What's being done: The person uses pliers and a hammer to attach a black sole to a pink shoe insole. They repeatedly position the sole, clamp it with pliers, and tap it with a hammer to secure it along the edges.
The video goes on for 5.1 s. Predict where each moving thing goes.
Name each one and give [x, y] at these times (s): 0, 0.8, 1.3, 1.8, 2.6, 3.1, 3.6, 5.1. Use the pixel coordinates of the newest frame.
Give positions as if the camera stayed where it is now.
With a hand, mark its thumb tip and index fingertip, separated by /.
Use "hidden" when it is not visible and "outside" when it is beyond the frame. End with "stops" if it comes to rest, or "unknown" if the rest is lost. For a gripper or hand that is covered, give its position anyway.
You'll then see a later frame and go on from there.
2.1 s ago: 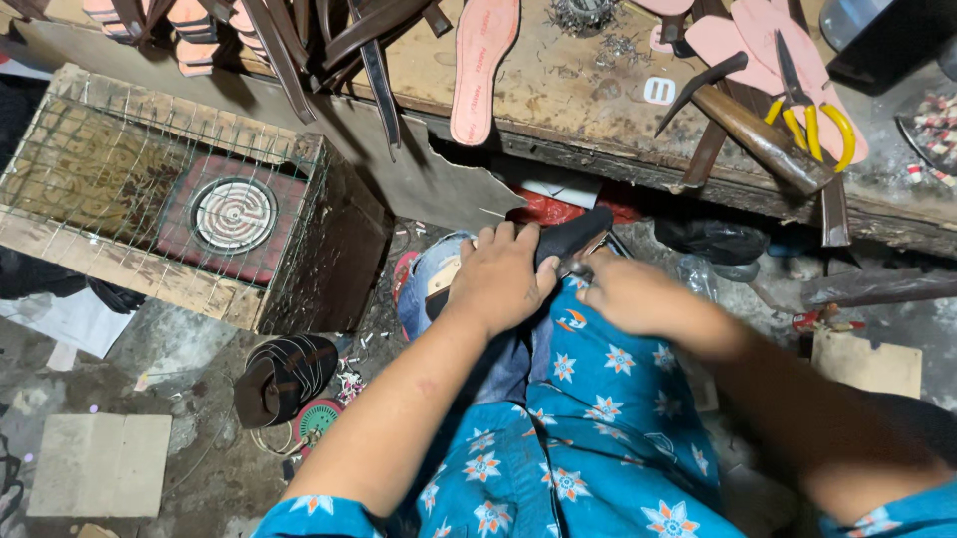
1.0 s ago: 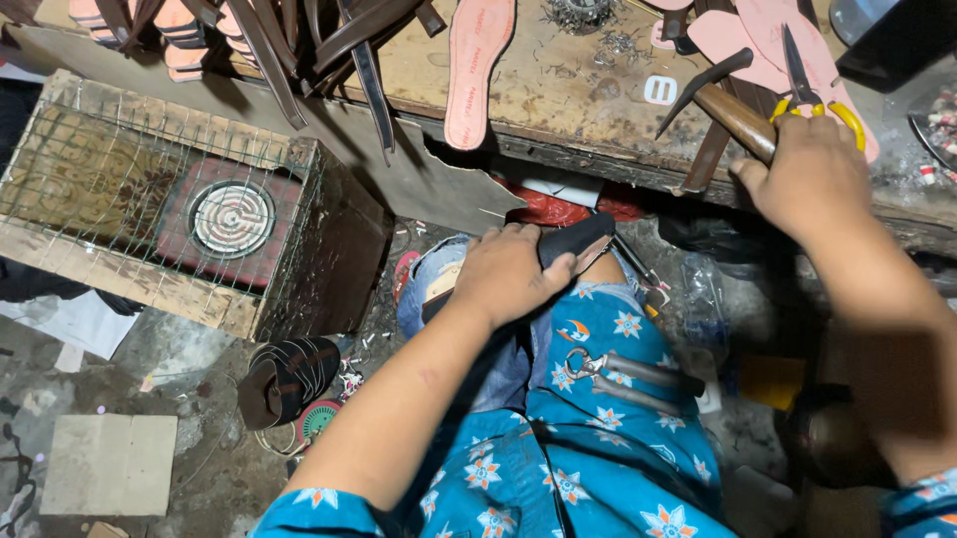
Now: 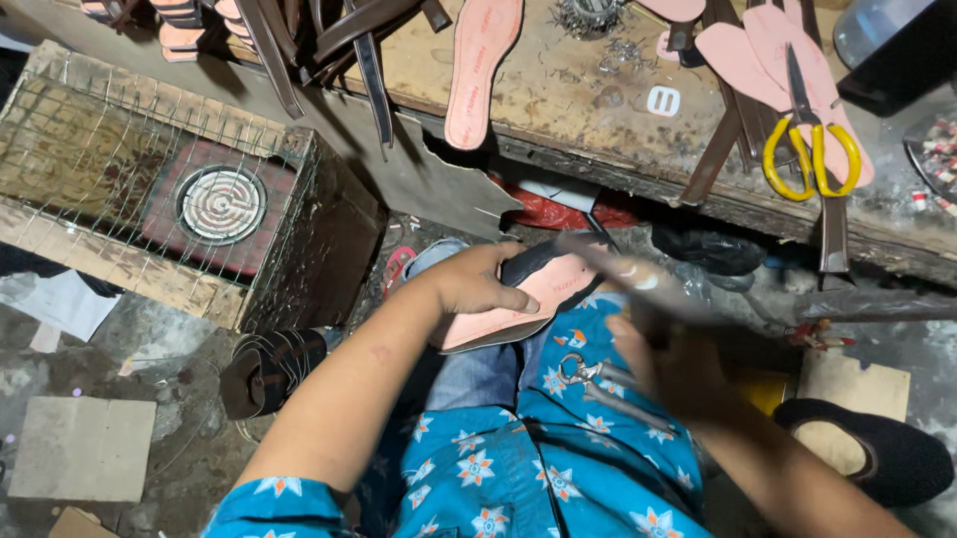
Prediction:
black shoe on a last with pink insole: [523, 294] [529, 279] [532, 289] [536, 239] [520, 258] [519, 266] [519, 269] [497, 267]
metal pincer pliers: [613, 387] [613, 387] [613, 387] [613, 387] [617, 315] [573, 291] [560, 301] [528, 331]
wooden-handled cobbler hammer: [646, 306] [562, 311] [640, 251] [738, 124] [732, 130] stops
left hand: [532, 309]/[537, 267] [488, 315]/[497, 268] [495, 323]/[498, 269] [529, 231]/[505, 172] [526, 273]/[521, 233] [520, 290]/[526, 248] [519, 295]/[515, 250] [472, 322]/[467, 258]
right hand: [604, 333]/[610, 301] [572, 327]/[588, 306] [636, 281]/[663, 266] [727, 176]/[748, 154] [620, 336]/[597, 286] [604, 304]/[604, 298] [589, 322]/[589, 315] [525, 354]/[514, 332]

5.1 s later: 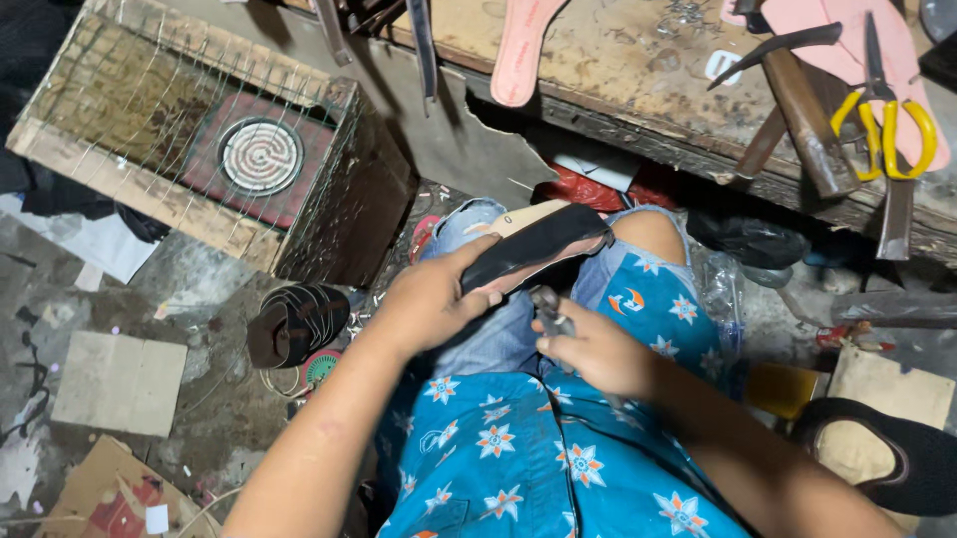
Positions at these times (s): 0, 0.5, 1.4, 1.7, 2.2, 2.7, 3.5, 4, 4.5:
black shoe on a last with pink insole: [526, 248] [537, 252] [542, 249] [544, 250] [542, 246] [546, 247] [539, 246] [538, 264] [544, 269]
metal pincer pliers: [553, 317] [553, 303] [540, 290] [542, 290] [552, 287] [583, 353] [622, 382] stops
wooden-handled cobbler hammer: [801, 111] [801, 111] [801, 111] [801, 111] [801, 111] [801, 111] [800, 110] [673, 265] [631, 289]
left hand: [495, 302]/[495, 237] [516, 312]/[517, 245] [520, 281]/[518, 243] [520, 281]/[515, 242] [529, 272]/[513, 238] [541, 269]/[511, 231] [536, 293]/[490, 250] [492, 299]/[493, 283] [497, 302]/[497, 285]
right hand: [546, 340]/[536, 318] [553, 324]/[558, 299] [562, 325]/[563, 305] [560, 316]/[563, 296] [552, 314]/[562, 297] [592, 392]/[593, 356] [780, 143]/[828, 125] [694, 288]/[681, 294] [624, 310]/[634, 299]

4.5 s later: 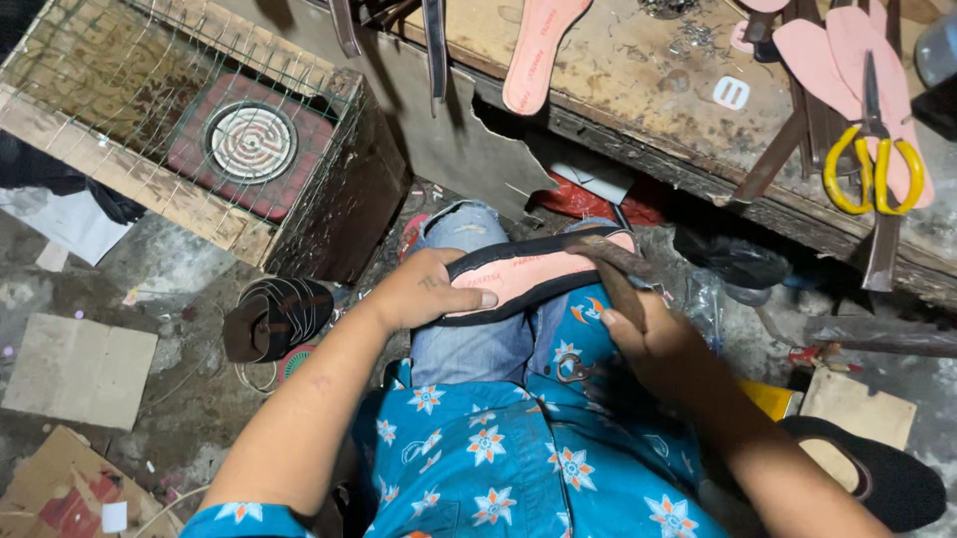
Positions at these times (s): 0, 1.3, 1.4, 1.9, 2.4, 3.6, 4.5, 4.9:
black shoe on a last with pink insole: [535, 273] [545, 266] [545, 271] [528, 264] [526, 263] [459, 275] [450, 313] [460, 322]
wooden-handled cobbler hammer: [625, 299] [538, 311] [545, 300] [556, 272] [557, 264] [754, 168] [754, 168] [762, 164]
left hand: [488, 304]/[487, 286] [499, 303]/[499, 288] [500, 307]/[500, 282] [479, 292]/[484, 245] [480, 297]/[481, 245] [398, 236]/[492, 240] [386, 192]/[432, 207] [406, 208]/[443, 228]
right hand: [612, 318]/[621, 308] [546, 344]/[565, 322] [553, 338]/[565, 315] [578, 306]/[582, 253] [574, 300]/[574, 242] [622, 394]/[624, 365] [459, 330]/[471, 297] [738, 201]/[785, 167]

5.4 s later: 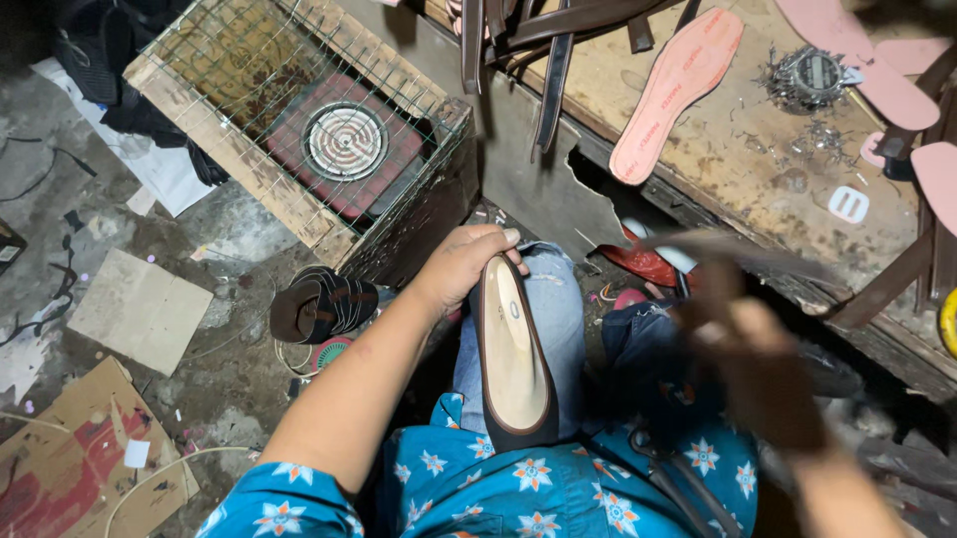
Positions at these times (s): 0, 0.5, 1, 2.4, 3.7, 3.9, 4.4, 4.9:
black shoe on a last with pink insole: [511, 350] [511, 357] [517, 373] [519, 338] [542, 363] [541, 364] [543, 368] [549, 380]
metal pincer pliers: [682, 481] [682, 481] [682, 481] [682, 481] [599, 446] [595, 450] [601, 458] [622, 470]
wooden-handled cobbler hammer: [724, 299] [601, 339] [849, 225] [866, 235] stops
left hand: [513, 236]/[516, 261] [521, 242]/[515, 269] [496, 254]/[539, 262] [501, 207]/[517, 233] [578, 262]/[587, 284] [579, 265]/[588, 287] [584, 274]/[593, 296] [586, 307]/[590, 322]
right hand: [724, 336]/[713, 325] [610, 377]/[620, 349] [827, 260]/[872, 247] [660, 455]/[684, 421] [614, 399]/[541, 405] [607, 404]/[540, 411] [609, 408]/[546, 414] [616, 426]/[576, 431]

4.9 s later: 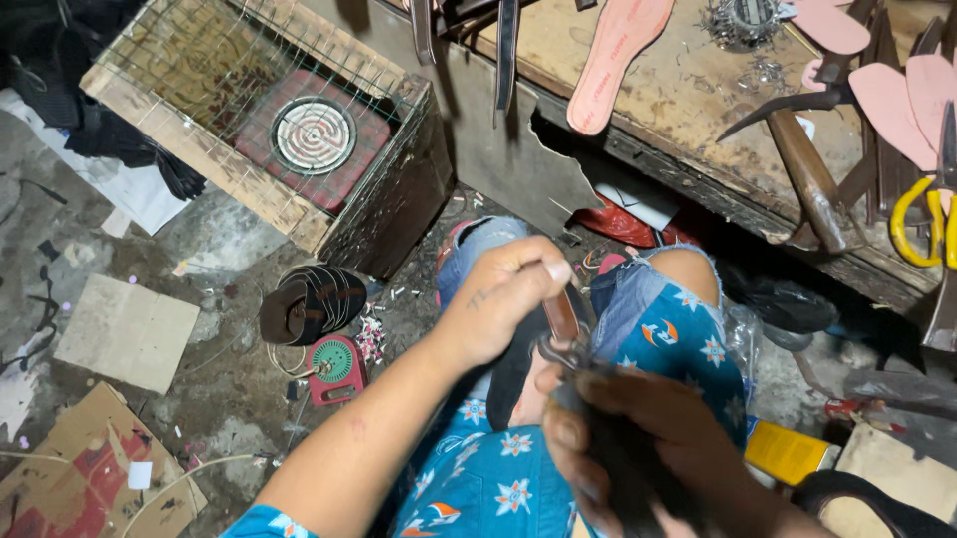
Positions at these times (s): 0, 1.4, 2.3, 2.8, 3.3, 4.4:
black shoe on a last with pink insole: [529, 347] [472, 266] [185, 286] [294, 235] [298, 195] [295, 196]
metal pincer pliers: [592, 407] [540, 267] [736, 272] [826, 323] [851, 351] [851, 349]
left hand: [556, 271]/[563, 287] [412, 237]/[436, 178] [261, 295]/[190, 316] [326, 267]/[259, 248] [293, 226]/[272, 227] [283, 228]/[267, 236]
right hand: [592, 377]/[556, 388] [516, 271]/[521, 239] [720, 280]/[746, 278] [800, 320]/[825, 329] [806, 323]/[825, 329] [815, 322]/[839, 323]

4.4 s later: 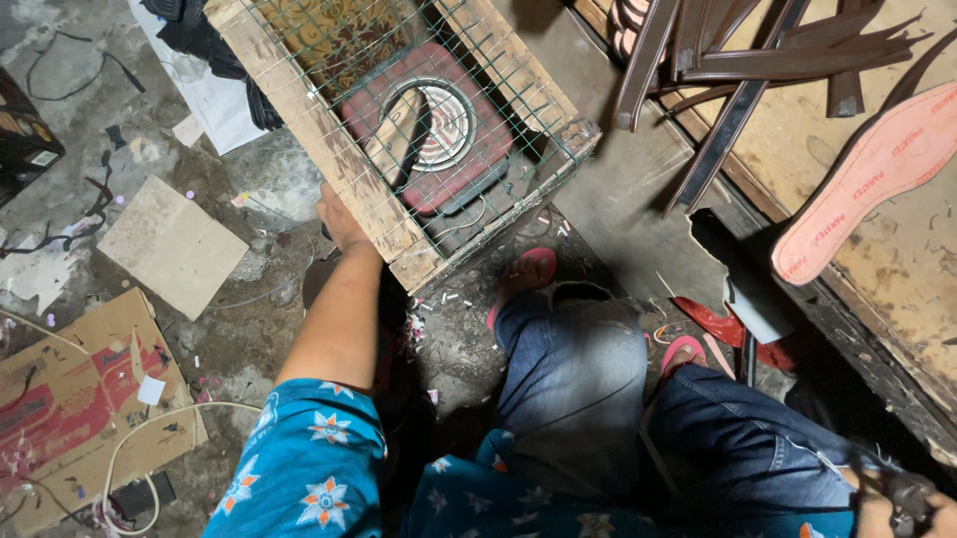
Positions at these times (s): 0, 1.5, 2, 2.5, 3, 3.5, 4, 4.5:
black shoe on a last with pink insole: [392, 146] [588, 331] [643, 405] [608, 358] [609, 376] [586, 340] [590, 343] [635, 388]
metal pincer pliers: [909, 499] [645, 360] [676, 480] [640, 422] [651, 458] [604, 385] [608, 367] [675, 448]
left hand: [371, 176]/[351, 177] [594, 270]/[610, 252] [669, 365]/[650, 354] [609, 316]/[595, 322] [558, 304]/[586, 279] [600, 324]/[599, 284] [594, 333]/[609, 283] [641, 380]/[652, 340]
right hand: [875, 454]/[900, 464] [602, 378]/[615, 334] [651, 510]/[648, 445] [602, 411]/[621, 401] [626, 466]/[643, 467] [584, 377]/[602, 376] [589, 398]/[578, 385] [655, 486]/[642, 452]

